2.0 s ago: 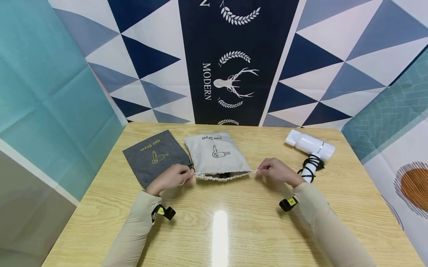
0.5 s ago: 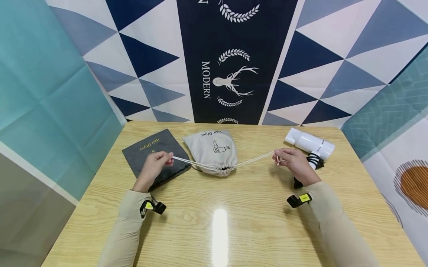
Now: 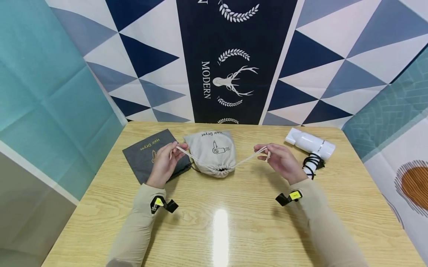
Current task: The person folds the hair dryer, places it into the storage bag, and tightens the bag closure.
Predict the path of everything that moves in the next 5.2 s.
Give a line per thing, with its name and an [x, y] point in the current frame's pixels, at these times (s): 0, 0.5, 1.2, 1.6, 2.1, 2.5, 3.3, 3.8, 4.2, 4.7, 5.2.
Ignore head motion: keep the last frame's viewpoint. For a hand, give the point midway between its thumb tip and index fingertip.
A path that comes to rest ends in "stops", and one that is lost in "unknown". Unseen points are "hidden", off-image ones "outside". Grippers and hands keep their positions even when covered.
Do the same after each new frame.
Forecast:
beige drawstring hair dryer bag: [213, 153] [213, 152] [214, 150] [214, 149] [214, 150] [218, 150] [239, 180] [240, 172] [240, 154] [241, 140] [239, 139]
left hand: [183, 147] [187, 143] [174, 148] [168, 146] [173, 145] [182, 146] [204, 158] [205, 153] [205, 139] [211, 133] [210, 135]
right hand: [272, 149] [270, 147] [281, 147] [282, 146] [282, 143] [288, 142] [313, 200] [294, 201] [290, 164] [291, 146] [291, 141]

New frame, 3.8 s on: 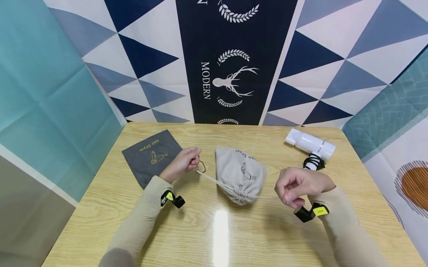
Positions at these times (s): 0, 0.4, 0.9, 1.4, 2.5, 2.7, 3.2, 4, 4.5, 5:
beige drawstring hair dryer bag: [240, 174] [240, 154] [241, 140] stops
left hand: [205, 154] [205, 140] [211, 134] [210, 135] [207, 139] [205, 139] [203, 139] [208, 138] [217, 134] [244, 128]
right hand: [294, 202] [290, 165] [291, 146] [291, 142] [308, 140] [309, 141] [310, 142] [309, 144] [314, 146] [322, 149]

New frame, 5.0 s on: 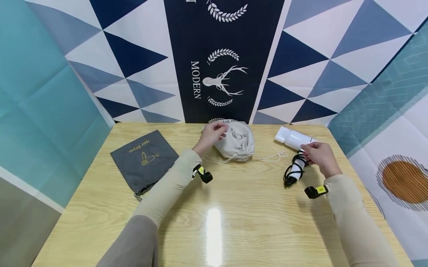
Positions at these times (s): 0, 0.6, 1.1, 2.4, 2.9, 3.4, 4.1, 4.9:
white hair dryer with black cord: [300, 143] [300, 143] [309, 144] [297, 151] [295, 152] [299, 147] [294, 139] [282, 136]
left hand: [235, 127] [277, 131] [292, 139] [291, 148] [287, 151] [290, 147] [284, 138] [271, 137]
right hand: [310, 146] [314, 157] [308, 164] [300, 173] [298, 178] [302, 174] [301, 166] [288, 161]

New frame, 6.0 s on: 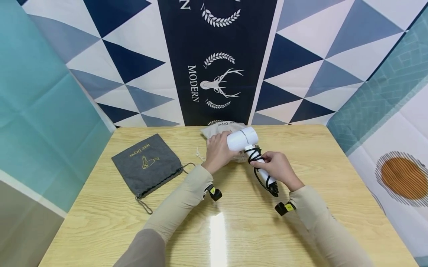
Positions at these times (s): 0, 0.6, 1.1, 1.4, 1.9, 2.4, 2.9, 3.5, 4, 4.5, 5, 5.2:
white hair dryer with black cord: [244, 143] [233, 145] [228, 148] [228, 148] [226, 150] [225, 149] [224, 150] [225, 150] [222, 158] [219, 161] stops
left hand: [242, 143] [231, 146] [224, 150] [224, 150] [223, 152] [222, 152] [222, 152] [224, 150] [225, 150] [229, 153] stops
right hand: [265, 165] [252, 164] [248, 165] [248, 164] [245, 170] [246, 170] [244, 169] [246, 170] [245, 175] stops

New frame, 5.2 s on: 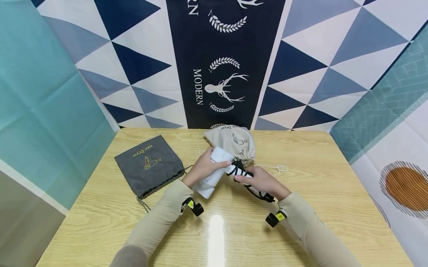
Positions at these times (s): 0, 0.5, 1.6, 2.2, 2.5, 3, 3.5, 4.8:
left hand: [231, 155] [229, 154] [224, 148] [223, 146] [221, 146] [223, 146] stops
right hand: [245, 178] [245, 178] [245, 169] [244, 166] stops

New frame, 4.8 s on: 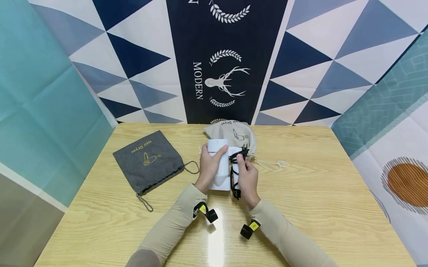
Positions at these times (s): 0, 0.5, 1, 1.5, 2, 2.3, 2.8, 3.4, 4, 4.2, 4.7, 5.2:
left hand: [226, 143] [224, 144] [222, 142] [218, 140] [218, 141] [219, 142] [218, 143] [217, 144] [210, 147] [205, 152] [184, 160] [173, 175]

